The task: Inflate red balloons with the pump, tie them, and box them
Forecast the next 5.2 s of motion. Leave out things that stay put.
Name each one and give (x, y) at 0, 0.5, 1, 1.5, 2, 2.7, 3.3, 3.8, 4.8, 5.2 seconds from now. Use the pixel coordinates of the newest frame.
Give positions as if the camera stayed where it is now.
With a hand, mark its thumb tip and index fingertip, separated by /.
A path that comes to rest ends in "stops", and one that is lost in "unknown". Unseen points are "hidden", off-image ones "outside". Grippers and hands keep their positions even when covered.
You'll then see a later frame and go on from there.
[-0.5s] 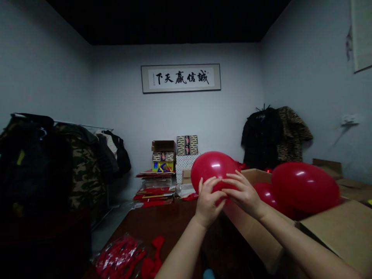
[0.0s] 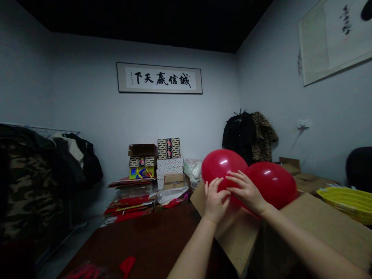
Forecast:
inflated red balloon: (271, 185) (271, 185) (271, 186) (270, 189) (272, 198) stops
left hand: (229, 197)/(232, 194) (241, 201)/(244, 199) (228, 191)/(228, 180) (230, 195)/(232, 186) (229, 196)/(230, 185) (223, 207)/(225, 193) (188, 254)/(193, 235) outside outside outside
right hand: (232, 192)/(228, 190) (243, 197)/(238, 195) (256, 200)/(249, 198) (250, 190)/(246, 177) (250, 190)/(247, 177) (242, 197)/(239, 182) (199, 254)/(194, 229) outside outside (158, 278)/(153, 270)

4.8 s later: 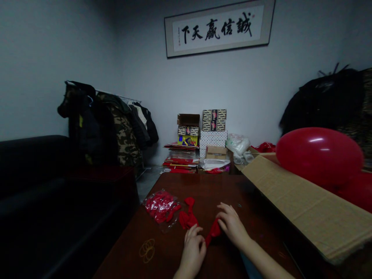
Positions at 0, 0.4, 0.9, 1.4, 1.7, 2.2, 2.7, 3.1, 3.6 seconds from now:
uninflated red balloon: (213, 231) (214, 230) (211, 233) (212, 234) (213, 236) (218, 227) (209, 210) (213, 212) (218, 206)
blue hand pump with black nozzle: (249, 264) (249, 264) (249, 264) (249, 264) (249, 264) (251, 254) (246, 249) (245, 252) (244, 249)
left hand: (202, 243)/(207, 245) (212, 250)/(214, 250) (203, 255)/(208, 239) (211, 241)/(218, 247) (215, 240)/(216, 239) (215, 219)/(215, 220) (206, 202)/(206, 203) (209, 203)/(212, 205) (216, 207)/(218, 207)
right hand: (220, 220)/(217, 220) (221, 217)/(215, 210) (215, 258)/(210, 242) (218, 238)/(214, 238) (232, 245)/(232, 231) (236, 239)/(244, 234) (235, 252)/(236, 241) (234, 257)/(235, 245) (233, 249)/(233, 243)

